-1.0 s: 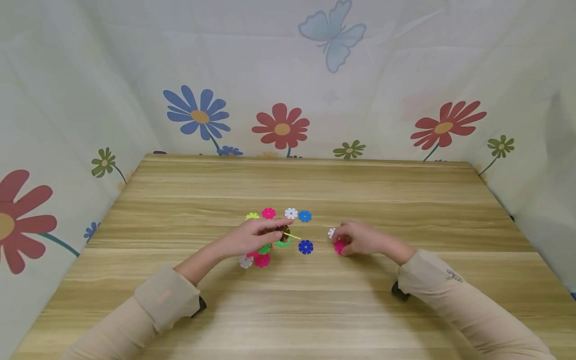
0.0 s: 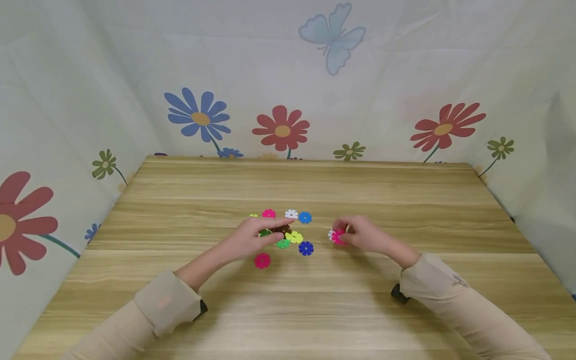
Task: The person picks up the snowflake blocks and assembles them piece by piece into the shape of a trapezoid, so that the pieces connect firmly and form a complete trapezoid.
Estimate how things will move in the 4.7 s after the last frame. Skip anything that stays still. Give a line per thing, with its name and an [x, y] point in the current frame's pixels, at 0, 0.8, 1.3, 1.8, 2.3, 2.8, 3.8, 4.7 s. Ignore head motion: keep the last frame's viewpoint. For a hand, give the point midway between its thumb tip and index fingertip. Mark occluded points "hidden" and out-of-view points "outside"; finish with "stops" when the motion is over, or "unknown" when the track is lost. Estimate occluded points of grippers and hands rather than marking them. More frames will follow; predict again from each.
multicolored snowflake block chain: [275, 233] [279, 232] [279, 232] [282, 234] [282, 235] [283, 243] [270, 244] [263, 243]
pink snowflake block: [338, 237] [320, 232] [315, 233] [315, 232] [315, 224] [311, 223] [297, 221] [289, 219]
left hand: [285, 228] [288, 229] [288, 230] [290, 230] [294, 226] [297, 224] [290, 219] [282, 217]
right hand: [330, 235] [315, 229] [309, 231] [309, 229] [307, 221] [303, 218] [323, 225] [344, 237]

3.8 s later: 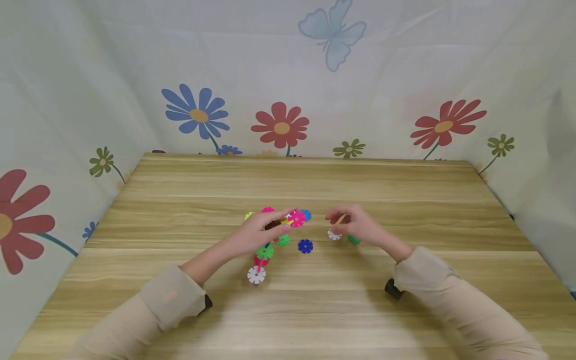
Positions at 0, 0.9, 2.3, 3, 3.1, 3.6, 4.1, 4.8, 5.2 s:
pink snowflake block: [296, 219] [289, 217] [296, 218] [299, 225] [299, 227] [299, 229] [301, 232] stops
dark green snowflake block: [354, 239] [354, 236] [330, 220] [316, 222] [315, 222] [313, 226] [313, 230] stops
left hand: [289, 217] [281, 215] [287, 215] [290, 221] [290, 222] [291, 224] [293, 226] stops
right hand: [323, 223] [344, 235] [323, 219] [311, 220] [311, 221] [307, 226] [309, 229] stops

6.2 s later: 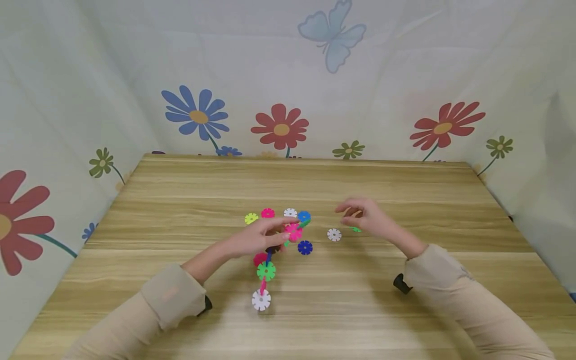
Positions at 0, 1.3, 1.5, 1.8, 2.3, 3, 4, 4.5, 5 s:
multicolored snowflake block chain: [272, 251] [268, 249] [268, 249] [268, 248] [273, 237] [276, 237] [278, 247] [284, 260] [282, 258]
light green snowflake block: [357, 228] [357, 227] [358, 226] [356, 227] [340, 222] [328, 228] [319, 222] [314, 218] [309, 218]
left hand: [290, 227] [286, 225] [287, 225] [288, 227] [291, 230] [293, 232] [298, 232] [300, 230] [300, 220]
right hand: [331, 216] [348, 225] [349, 225] [348, 224] [331, 220] [320, 225] [315, 218] [310, 213] [305, 212]

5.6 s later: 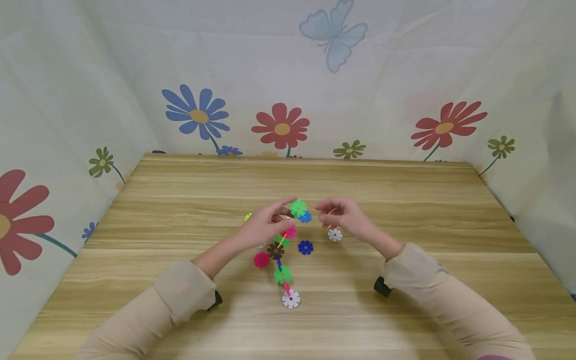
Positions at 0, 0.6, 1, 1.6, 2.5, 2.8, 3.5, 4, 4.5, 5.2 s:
multicolored snowflake block chain: [276, 251] [276, 247] [276, 246] [282, 250] [289, 251] [292, 250] [296, 252] [298, 254] [301, 257] [300, 260]
pink snowflake block: [289, 232] [280, 224] [279, 223] [280, 227] [286, 227] [289, 227] [294, 229] [295, 230] [298, 233] [298, 236]
light green snowflake block: [298, 208] [283, 201] [279, 201] [276, 204] [281, 206] [283, 204] [287, 206] [289, 206] [291, 210] [291, 212]
white snowflake block: [335, 234] [334, 235] [334, 235] [338, 234] [327, 216] [318, 212] [303, 213] [301, 213] [303, 217] [301, 218]
left hand: [290, 208] [278, 202] [277, 200] [276, 204] [280, 205] [283, 205] [287, 206] [287, 205] [289, 209] [291, 212]
right hand: [312, 214] [326, 227] [325, 232] [330, 232] [321, 213] [313, 210] [299, 211] [298, 213] [299, 217] [297, 218]

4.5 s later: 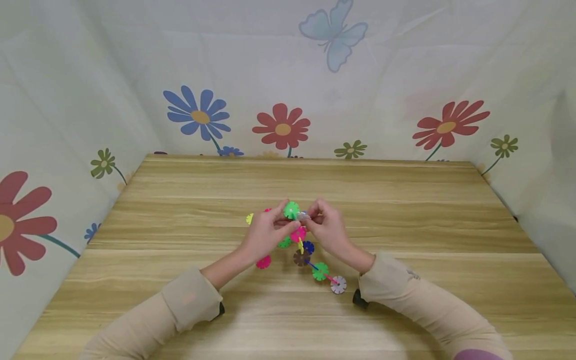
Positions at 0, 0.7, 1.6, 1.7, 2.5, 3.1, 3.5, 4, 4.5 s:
multicolored snowflake block chain: [301, 258] [301, 261] [305, 254] [302, 255] [289, 256] [290, 254] [295, 253] [300, 250] [302, 252]
pink snowflake block: [299, 234] [299, 237] [295, 240] [291, 240] [278, 240] [280, 239] [285, 240] [291, 240] [294, 241]
dark green snowflake block: hidden hidden hidden hidden [270, 230] [272, 230] [277, 233] [282, 235] [286, 237]
light green snowflake block: [292, 210] [292, 213] [279, 223] [276, 222] [263, 221] [265, 221] [269, 223] [275, 225] [277, 226]
white snowflake block: [303, 217] [302, 219] [292, 223] [289, 223] [277, 223] [279, 223] [283, 226] [288, 227] [291, 228]
dark blue snowflake block: [308, 247] [308, 247] [308, 247] [308, 247] [307, 247] [313, 245] [316, 234] [309, 228] [307, 227]
left hand: [290, 209] [292, 212] [285, 222] [282, 222] [271, 223] [271, 224] [276, 225] [281, 227] [284, 228]
right hand: [300, 217] [298, 219] [296, 225] [298, 227] [300, 245] [306, 243] [310, 234] [305, 226] [304, 225]

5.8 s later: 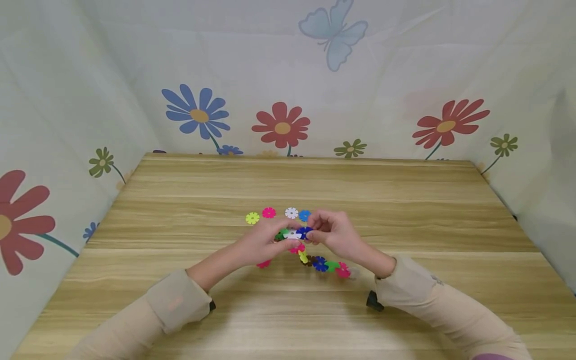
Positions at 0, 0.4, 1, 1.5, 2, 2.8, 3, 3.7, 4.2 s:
multicolored snowflake block chain: [307, 258] [307, 254] [288, 251] [288, 247] [288, 246] [288, 246] [288, 246] [290, 239] [294, 237]
pink snowflake block: [297, 248] [297, 245] [278, 240] [276, 236] [277, 236] [277, 237] [277, 237] hidden hidden
light green snowflake block: [282, 235] [281, 235] [262, 226] [259, 223] [258, 223] [259, 224] [258, 225] [264, 227] [271, 228]
white snowflake block: [292, 235] [291, 235] [273, 228] [270, 225] [269, 225] [271, 225] [271, 225] [277, 227] [282, 228]
dark blue snowflake block: [304, 233] [303, 232] [286, 227] [282, 223] [283, 224] [284, 224] [284, 224] [289, 224] [294, 225]
light blue snowflake block: [305, 215] [305, 215] [305, 215] [305, 216] [306, 216] [314, 224] [317, 223] [312, 219] [308, 222]
left hand: [296, 235] [296, 234] [279, 225] [274, 223] [274, 223] [275, 224] [275, 224] [280, 226] [284, 227]
right hand: [301, 232] [300, 233] [303, 214] [301, 214] [299, 215] [308, 222] [311, 221] [307, 215] [303, 217]

